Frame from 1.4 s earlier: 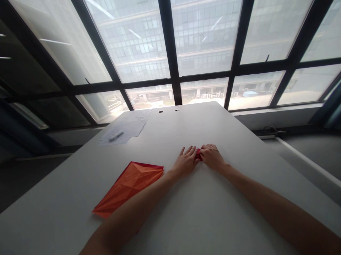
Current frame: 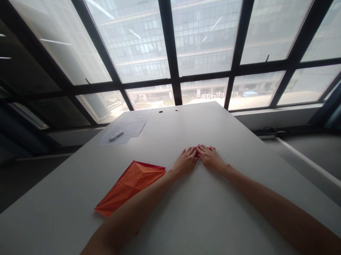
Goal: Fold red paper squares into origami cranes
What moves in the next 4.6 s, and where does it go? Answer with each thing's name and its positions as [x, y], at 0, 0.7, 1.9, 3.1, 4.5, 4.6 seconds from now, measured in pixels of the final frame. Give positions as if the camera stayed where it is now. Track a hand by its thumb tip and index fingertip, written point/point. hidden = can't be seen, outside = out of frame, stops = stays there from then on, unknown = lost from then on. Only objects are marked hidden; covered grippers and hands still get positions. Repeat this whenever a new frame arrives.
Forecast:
left hand: [197, 157]/[198, 148] [193, 155]/[192, 150] [192, 151]/[194, 150] [192, 154]/[197, 151] [194, 156]/[197, 149] [195, 157]/[198, 150]
right hand: [200, 155]/[196, 149] [203, 150]/[202, 152] [202, 151]/[199, 153] [201, 153]/[196, 153] stops

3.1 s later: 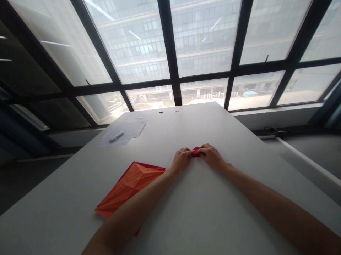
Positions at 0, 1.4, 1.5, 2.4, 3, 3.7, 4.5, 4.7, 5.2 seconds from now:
left hand: [192, 154]/[197, 151] [194, 157]/[197, 149] [195, 158]/[198, 151] [190, 154]/[192, 151] [190, 155]/[195, 154] [191, 155]/[196, 154] [198, 160]/[198, 149] stops
right hand: [201, 153]/[196, 153] [197, 157]/[194, 152] [198, 153]/[196, 153] [200, 153]/[197, 153] [200, 153]/[198, 155] [200, 153]/[198, 154] [197, 157]/[193, 149] stops

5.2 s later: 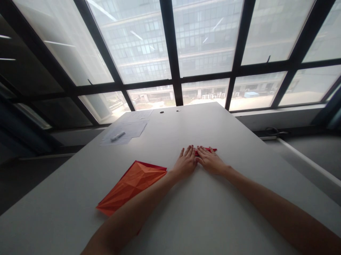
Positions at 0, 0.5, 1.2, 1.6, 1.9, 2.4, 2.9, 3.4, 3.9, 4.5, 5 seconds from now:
left hand: [197, 160]/[196, 149] [199, 162]/[196, 150] [194, 154]/[196, 151] [196, 157]/[198, 154] [195, 156]/[198, 154] [195, 154]/[195, 158] [195, 158]/[195, 151] [195, 151]/[191, 140] [197, 152]/[194, 148] [200, 156]/[198, 155] [197, 155]/[196, 154]
right hand: [196, 159]/[194, 150] [200, 151]/[201, 142] [201, 156]/[195, 150] [202, 153]/[197, 151] [204, 149]/[200, 146] [200, 154]/[198, 151] [200, 155]/[202, 149] [199, 148]/[201, 139] [199, 148]/[199, 146] stops

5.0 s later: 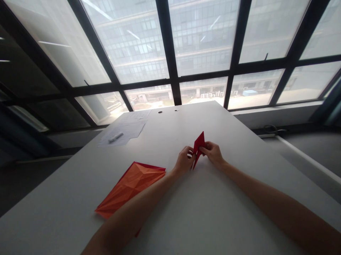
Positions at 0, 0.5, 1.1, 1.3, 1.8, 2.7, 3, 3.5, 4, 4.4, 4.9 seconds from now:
left hand: [196, 154]/[196, 153] [196, 156]/[197, 153] [195, 154]/[198, 151] [198, 152]/[196, 151] [197, 151]/[196, 151] [197, 157]/[196, 154] [197, 160]/[198, 155] [194, 153]/[198, 151] [195, 151]/[191, 146] [195, 151]/[191, 144] [197, 152]/[195, 144]

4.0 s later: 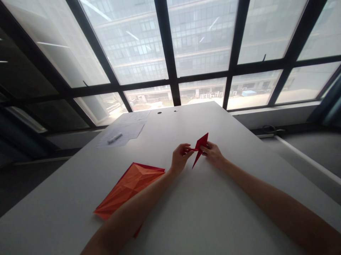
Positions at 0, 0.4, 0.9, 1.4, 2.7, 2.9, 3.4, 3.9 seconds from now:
red origami paper crane: [201, 147] [199, 148] [199, 148] [198, 148] [197, 151] [197, 151] [194, 148] [186, 145]
left hand: [194, 151]/[190, 146] [194, 152]/[190, 144] [196, 152]/[194, 144] [197, 155]/[198, 155] [194, 150]/[192, 144] [195, 150]/[195, 147] [194, 150]/[193, 150] [187, 146]/[187, 145]
right hand: [200, 147]/[200, 144] [199, 151]/[197, 148] [199, 150]/[196, 147] [199, 148]/[196, 148] [195, 152]/[192, 150] [195, 152]/[192, 151] [198, 145]/[196, 148] [196, 155]/[195, 151]

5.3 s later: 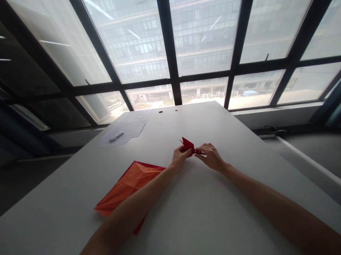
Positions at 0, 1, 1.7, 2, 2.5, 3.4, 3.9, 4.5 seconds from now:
red origami paper crane: [188, 146] [193, 150] [191, 149] [192, 148] [194, 151] stops
left hand: [193, 148]/[192, 147] [198, 158]/[198, 154] [199, 156]/[197, 153] [197, 151]/[197, 151] [199, 154]/[198, 154] [200, 157]/[198, 158] [194, 149]/[195, 149] [192, 148]/[193, 150]
right hand: [195, 154]/[194, 152] [198, 150]/[199, 141] [197, 151]/[196, 153] [197, 150]/[196, 152] [197, 149]/[197, 150] [200, 145]/[199, 150] [198, 148]/[198, 152] [196, 151]/[197, 155]

